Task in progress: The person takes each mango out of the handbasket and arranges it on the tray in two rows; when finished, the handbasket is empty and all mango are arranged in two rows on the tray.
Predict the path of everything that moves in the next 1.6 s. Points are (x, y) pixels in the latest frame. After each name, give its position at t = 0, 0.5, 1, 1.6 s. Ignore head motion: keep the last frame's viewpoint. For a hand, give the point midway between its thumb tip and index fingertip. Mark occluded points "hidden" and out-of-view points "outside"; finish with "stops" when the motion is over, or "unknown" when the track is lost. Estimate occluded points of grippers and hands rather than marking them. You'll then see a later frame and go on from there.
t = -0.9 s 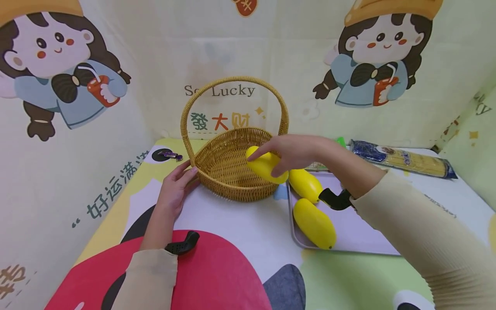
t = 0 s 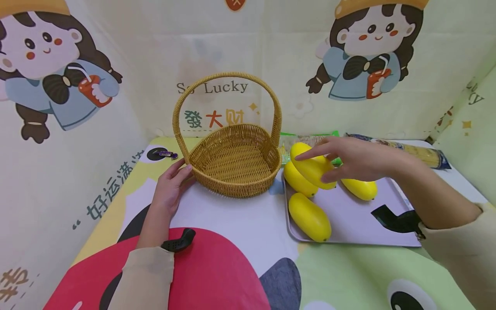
yellow mango: (313, 165) (342, 181) (361, 200) (368, 216)
right hand: (310, 172) (337, 188) (356, 209) (364, 223)

